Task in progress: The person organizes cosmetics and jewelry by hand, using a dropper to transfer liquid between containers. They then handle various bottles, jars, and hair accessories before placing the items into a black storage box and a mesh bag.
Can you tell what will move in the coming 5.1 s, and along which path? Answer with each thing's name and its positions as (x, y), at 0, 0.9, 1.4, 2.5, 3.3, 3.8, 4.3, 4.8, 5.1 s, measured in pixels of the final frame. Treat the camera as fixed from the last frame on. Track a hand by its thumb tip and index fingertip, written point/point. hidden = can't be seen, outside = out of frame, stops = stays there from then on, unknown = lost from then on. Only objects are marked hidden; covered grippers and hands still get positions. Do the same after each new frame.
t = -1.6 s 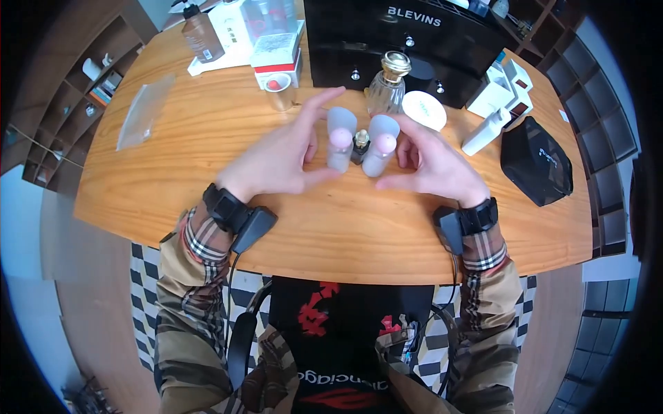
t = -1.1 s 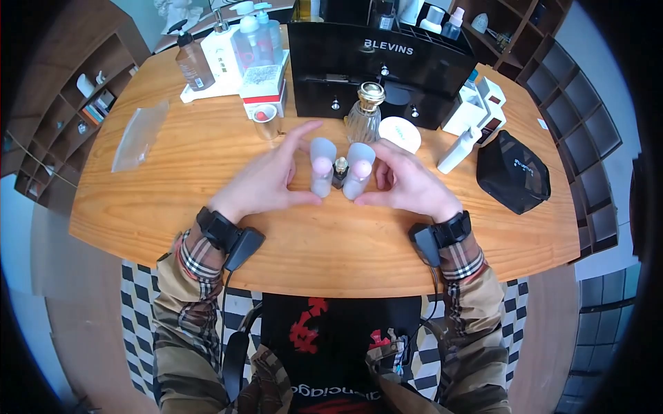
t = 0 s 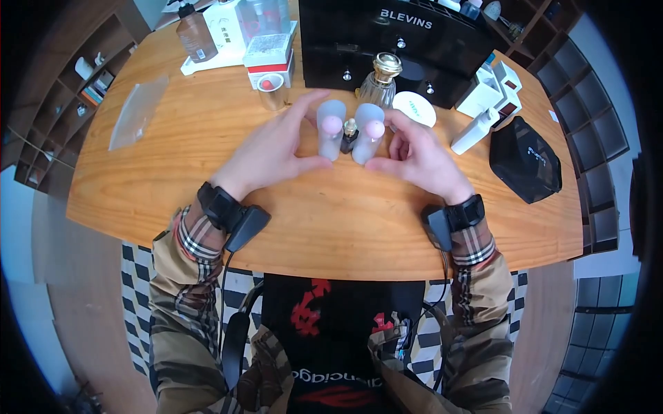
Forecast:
clear bottle with pink round cap: (330, 137) (331, 144) (327, 145) (323, 134) (347, 153) stops
clear bottle with pink round cap: (369, 141) (369, 147) (369, 150) (371, 130) (370, 123) (355, 103) stops
small dark dropper bottle: (349, 137) (349, 144) (348, 146) (337, 120) stops
frosted squeeze tube: (370, 113) (367, 118) (366, 121) (362, 107) (343, 89) stops
left hand: (326, 166)/(326, 91) (327, 170)/(330, 90) (330, 177)/(331, 95) (322, 157)/(323, 83) (340, 155)/(357, 132) (318, 131)/(342, 117) (305, 131)/(325, 129) (309, 142)/(331, 137) (306, 141)/(330, 137)
right hand: (373, 167)/(375, 117) (371, 172)/(374, 123) (364, 179)/(371, 124) (375, 154)/(378, 119) (383, 143)/(384, 123) (391, 146)/(391, 136) (381, 165)/(365, 149) (381, 159)/(361, 136) (382, 158)/(362, 135)

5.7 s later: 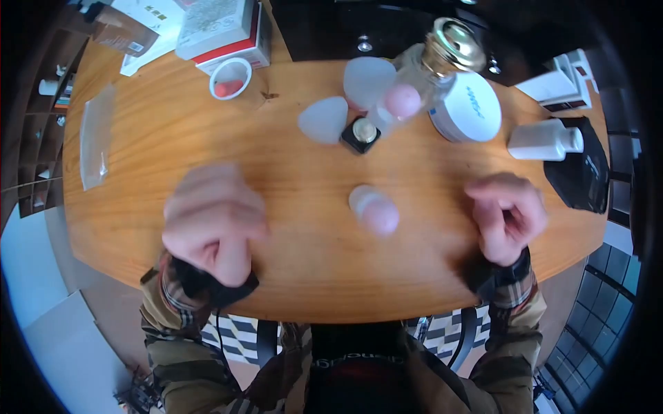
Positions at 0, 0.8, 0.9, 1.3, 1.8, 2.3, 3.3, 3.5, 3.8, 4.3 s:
black jar with gold lid: hidden outside outside outside hidden hidden hidden hidden hidden (216, 87)
left hand: (251, 210)/(255, 228) (244, 202)/(252, 216) (244, 201)/(254, 215) unknown
right hand: (480, 186)/(472, 187) (483, 186)/(479, 187) (479, 186)/(477, 187) (473, 188)/(470, 189) (474, 190)/(471, 187) (470, 185)/(468, 179) (458, 189)/(453, 182) (453, 190)/(446, 184) (451, 189)/(444, 182) (447, 182)/(439, 176)

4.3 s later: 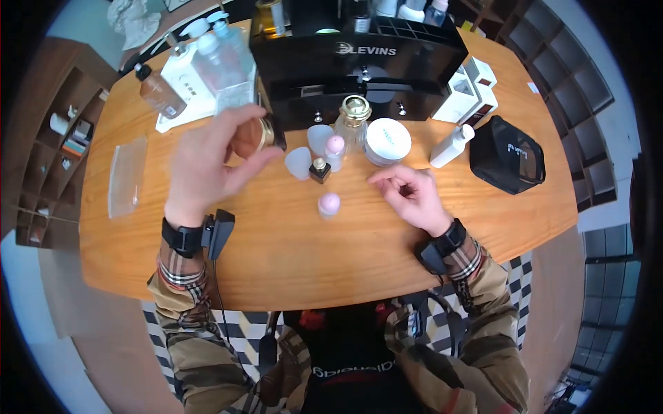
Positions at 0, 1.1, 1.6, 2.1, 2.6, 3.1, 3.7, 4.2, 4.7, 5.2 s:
black jar with gold lid: (256, 137) (284, 223) (284, 219) (286, 218) (288, 215) (298, 217) (300, 214) (299, 213) (297, 206) (302, 218)
small gold jar: (327, 32) hidden hidden hidden (322, 68) (356, 199) (349, 209) (348, 205) (347, 201) (348, 209)
left hand: (275, 153)/(260, 114) (297, 240)/(274, 222) (295, 242)/(284, 211) (292, 245)/(289, 206) (292, 243)/(290, 201) (296, 245)/(299, 202) (299, 237)/(301, 199) (303, 238)/(311, 195) (294, 232)/(302, 193) (297, 243)/(308, 197)
right hand: (383, 186)/(374, 182) (281, 71)/(314, 32) (269, 53)/(273, 44) (263, 44)/(281, 40) (318, 97)/(296, 79) (364, 220)/(343, 176) (360, 225)/(343, 193) (356, 224)/(341, 195) (350, 221)/(337, 196) (353, 230)/(342, 204)

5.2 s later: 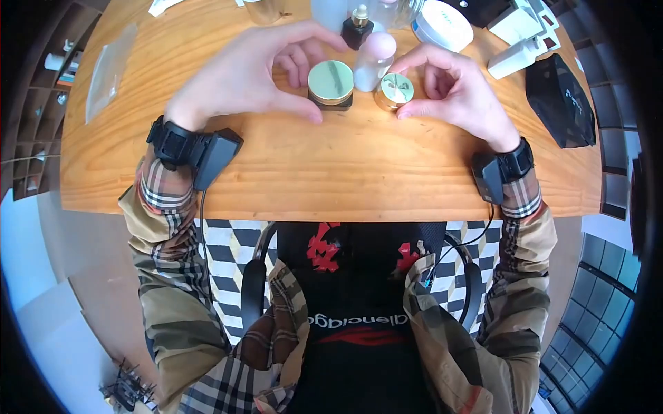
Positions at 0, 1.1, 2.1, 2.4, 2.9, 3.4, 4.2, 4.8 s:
clear bottle with pink round cap: (374, 60) (374, 60) (374, 60) (374, 44) stops
black jar with gold lid: (330, 85) (348, 85) (347, 86) (347, 85) (353, 88) (348, 80) stops
left hand: (319, 117)/(346, 51) (336, 117)/(360, 38) (334, 118)/(358, 43) (336, 114)/(359, 46) (344, 113)/(363, 46) (350, 110)/(370, 44) (352, 111)/(362, 42) (348, 113)/(361, 41)
right hand: (402, 114)/(392, 74) (389, 117)/(385, 54) (389, 117)/(384, 50) (387, 113)/(381, 56) (390, 108)/(379, 51) (391, 111)/(377, 52) (396, 107)/(378, 54) (393, 112)/(377, 56)

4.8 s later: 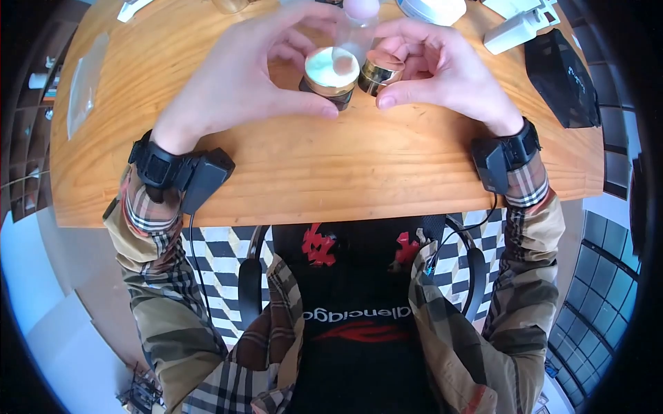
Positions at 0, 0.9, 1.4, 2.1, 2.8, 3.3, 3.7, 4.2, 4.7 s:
small dark dropper bottle: (330, 5) (330, 5) (330, 5) (330, 5) (330, 5) (330, 5) (330, 5) (330, 5) outside
black jar with gold lid: (330, 75) (310, 70) (297, 56) (307, 55) (310, 53) stops
small gold jar: (380, 72) (394, 70) (391, 60) stops
left hand: (331, 108)/(341, 25) (299, 94)/(316, 39) (307, 80)/(297, 32) (313, 88)/(284, 39) (312, 82)/(277, 37) (290, 29)/outside (286, 19)/outside (283, 10)/outside (288, 14)/outside
right hand: (382, 101)/(361, 40) (415, 82)/(387, 55) (407, 80)/(386, 43) (396, 81)/(382, 29) (392, 86)/(377, 14) (411, 84)/outside (431, 25)/outside (409, 11)/outside (413, 0)/outside

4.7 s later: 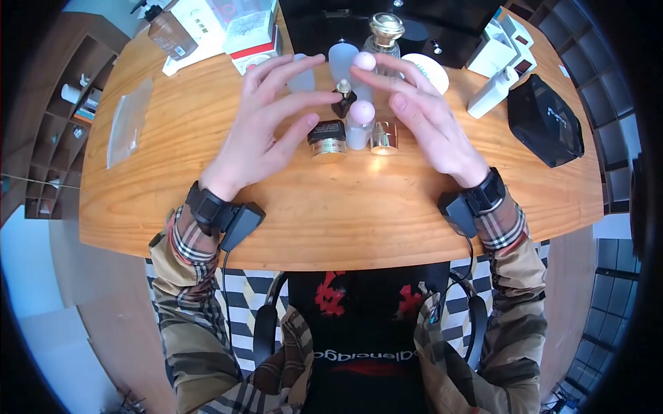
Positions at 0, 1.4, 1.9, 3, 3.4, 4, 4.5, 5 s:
clear bottle with pink round cap: (363, 73) (397, 95) (432, 87) (441, 62) (457, 66) (449, 58) stops
small dark dropper bottle: (344, 99) (337, 99) (297, 111) (263, 94) (262, 94) hidden hidden (254, 78)
left hand: (308, 113)/(331, 94) (321, 129)/(341, 100) (287, 122)/(305, 106) (245, 85)/(252, 75) (247, 82)/(252, 74) (270, 95)/(279, 88) (291, 111)/(301, 101) (295, 116)/(306, 109)
right hand: (391, 103)/(361, 77) (399, 104)/(403, 65) (434, 86)/(450, 52) (409, 91)/(445, 57) (419, 94)/(454, 60) (412, 104)/(426, 58) (345, 124)/(338, 94) (352, 128)/(344, 91)

